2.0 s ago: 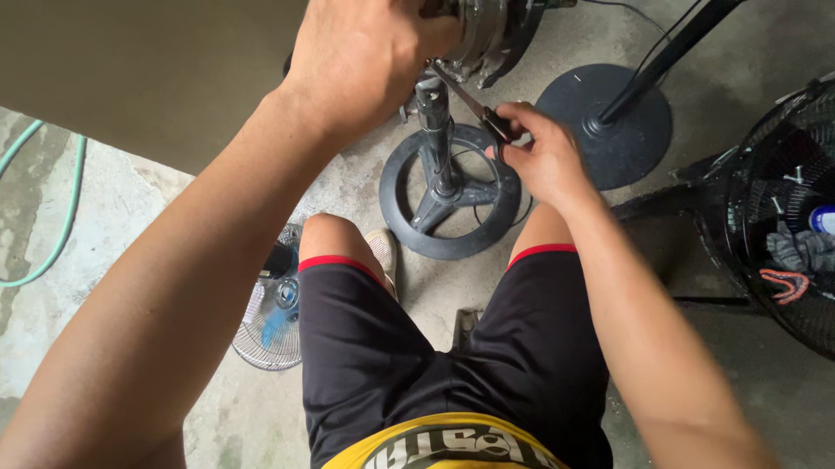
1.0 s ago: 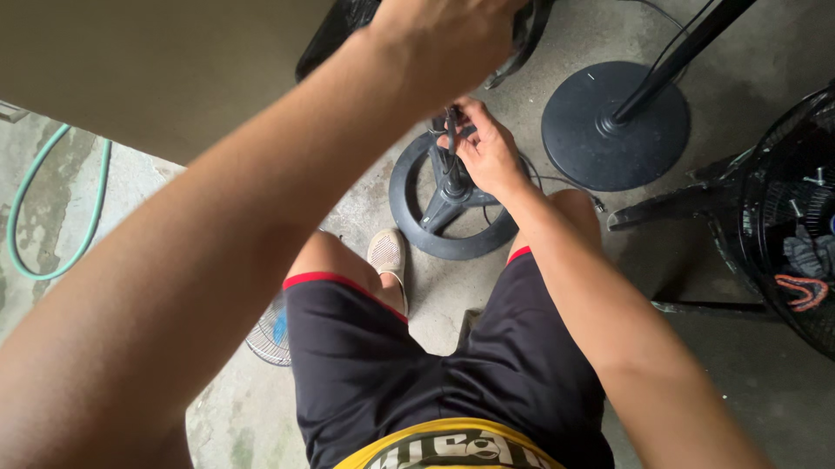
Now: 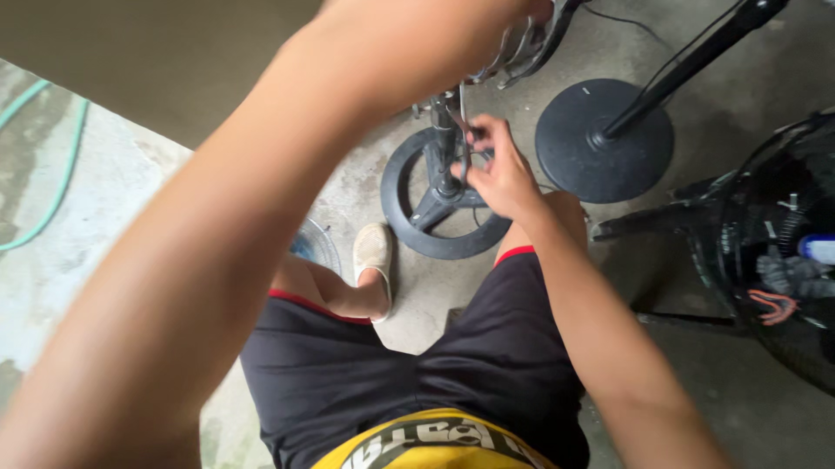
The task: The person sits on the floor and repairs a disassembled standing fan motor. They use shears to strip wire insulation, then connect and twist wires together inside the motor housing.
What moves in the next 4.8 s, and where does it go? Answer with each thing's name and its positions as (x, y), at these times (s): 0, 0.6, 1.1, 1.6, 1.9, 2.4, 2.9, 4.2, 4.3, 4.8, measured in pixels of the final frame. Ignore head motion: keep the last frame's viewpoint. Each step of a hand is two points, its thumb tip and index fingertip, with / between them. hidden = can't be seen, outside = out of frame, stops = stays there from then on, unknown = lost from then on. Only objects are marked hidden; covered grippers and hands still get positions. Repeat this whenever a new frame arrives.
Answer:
black-handled scissors: (465, 133) (583, 146) (464, 74) (444, 81) (454, 80) (484, 71) (493, 68) (519, 171) (535, 168) (525, 165)
standing fan with exposed motor and spoked base: (509, 46) (451, 12) stops
left hand: (499, 31)/(517, 8) (456, 80)/(474, 72) (480, 88)/(488, 76) (485, 87)/(497, 77) (491, 88)/(503, 78) (493, 86)/(508, 76) (493, 86)/(508, 76) (440, 90)/(433, 61) (451, 99)/(447, 67) (433, 79)/(440, 85)
right hand: (456, 170)/(475, 123) (662, 203)/(650, 126) (560, 93)/(525, 51) (493, 44)/(497, 31) (486, 52)/(468, 20) (507, 57)/outside (526, 57)/(510, 12) (518, 229)/(537, 188) (529, 226)/(548, 187) (535, 206)/(545, 162)

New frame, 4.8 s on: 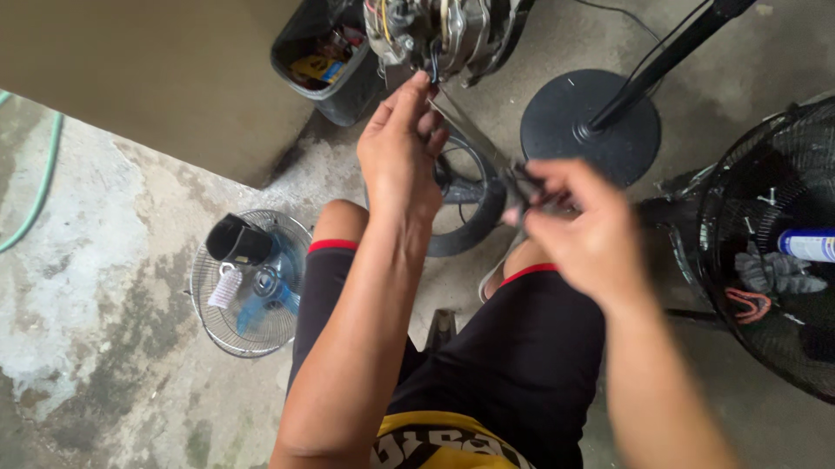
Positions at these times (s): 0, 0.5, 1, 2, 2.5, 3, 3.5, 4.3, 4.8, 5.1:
black-handled scissors: (504, 172) (506, 85) (508, 3) (492, 11) (480, 33) (549, 5) (568, 237) (548, 229) (548, 200) (615, 224)
left hand: (413, 80)/(420, 85) (420, 84)/(432, 91) (433, 78)/(452, 91) (443, 79)/(461, 83) (445, 84)/(468, 79) (427, 122)/(423, 107) (423, 102)/(408, 83) (445, 73)/(444, 51) (513, 76)/(505, 64) (486, 85)/(476, 77)

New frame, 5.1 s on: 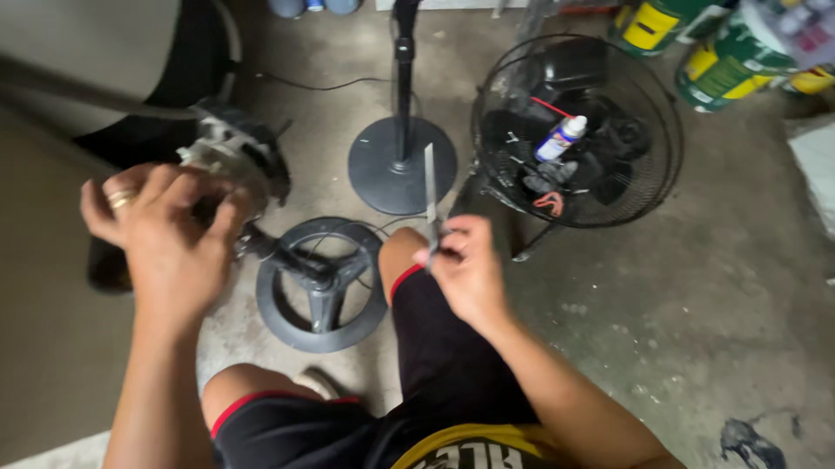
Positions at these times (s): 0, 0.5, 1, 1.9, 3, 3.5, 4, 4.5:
black-handled scissors: (433, 221) (466, 215) (361, 175) outside outside outside (318, 6) (408, 247)
left hand: (245, 209)/(235, 208) (236, 227)/(198, 219) (229, 217)/(213, 208) outside outside outside outside (277, 326)/(275, 324)
right hand: (423, 256)/(448, 230) (462, 258)/(476, 245) (360, 223)/(374, 214) outside outside outside outside/(297, 15) (386, 249)/(394, 248)

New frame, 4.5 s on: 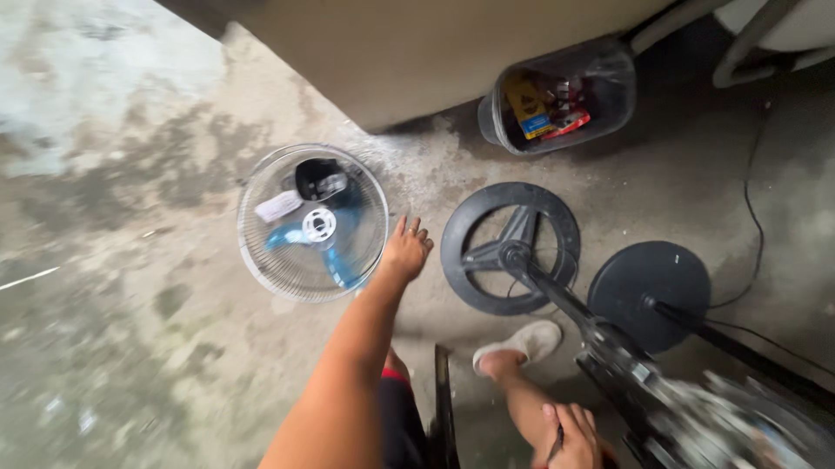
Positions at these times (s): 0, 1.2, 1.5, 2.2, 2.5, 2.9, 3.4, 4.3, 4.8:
black-handled scissors: (557, 440) hidden hidden outside outside outside outside outside outside
small black capacitor: hidden (370, 177) (364, 171) outside outside outside (543, 467) hidden hidden
left hand: (429, 245)/(430, 235) (365, 170)/(364, 168) (373, 170)/(367, 169) outside outside outside (554, 468)/(564, 459) outside outside
right hand: (549, 408)/(549, 410) (513, 376)/(520, 372) (505, 382)/(507, 381) outside/(551, 462) outside outside outside outside outside

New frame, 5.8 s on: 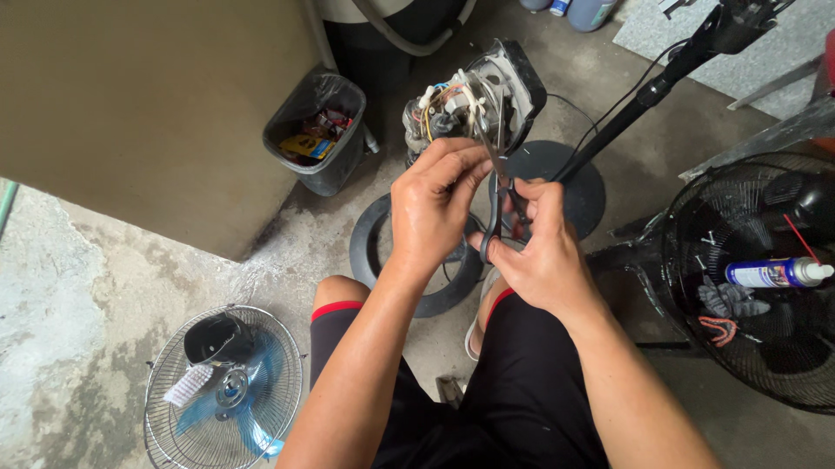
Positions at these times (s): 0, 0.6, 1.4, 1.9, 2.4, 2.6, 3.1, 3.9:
black-handled scissors: (501, 179) (500, 172) (499, 187) (492, 175) (488, 185) (493, 182) (498, 188) (608, 164)
left hand: (487, 164)/(485, 150) (488, 168)/(488, 154) (481, 172)/(483, 160) (477, 171)/(480, 158) (472, 174)/(475, 165) stops
right hand: (476, 239)/(517, 191) (471, 237)/(514, 190) (518, 242)/(510, 218) (472, 239)/(516, 178) (483, 248)/(499, 196) (526, 239)/(503, 214) (484, 279)/(498, 206) (550, 140)/(545, 156)

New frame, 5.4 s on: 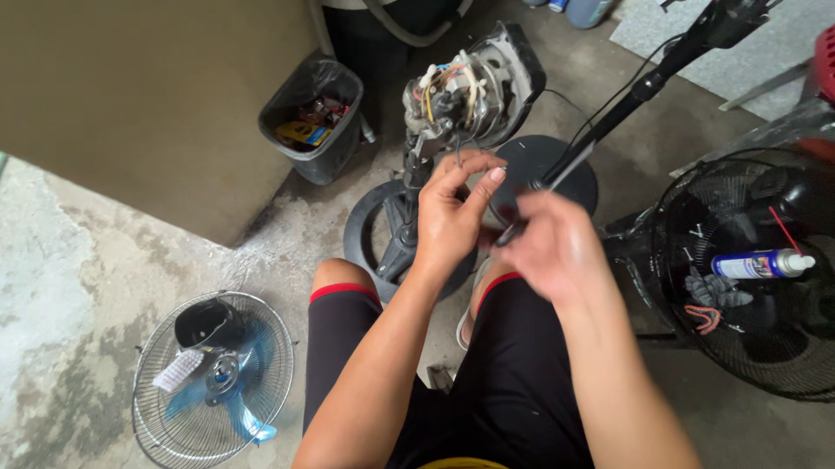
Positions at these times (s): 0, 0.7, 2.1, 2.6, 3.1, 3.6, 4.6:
black-handled scissors: (538, 202) (506, 189) (501, 194) (506, 188) (499, 186) (563, 197) (502, 192)
right hand: (526, 203)/(512, 196) (482, 253)/(521, 200) (480, 254)/(504, 209) (485, 254)/(511, 201) (488, 253)/(512, 198) (511, 242)/(534, 190) (475, 249)/(500, 198)

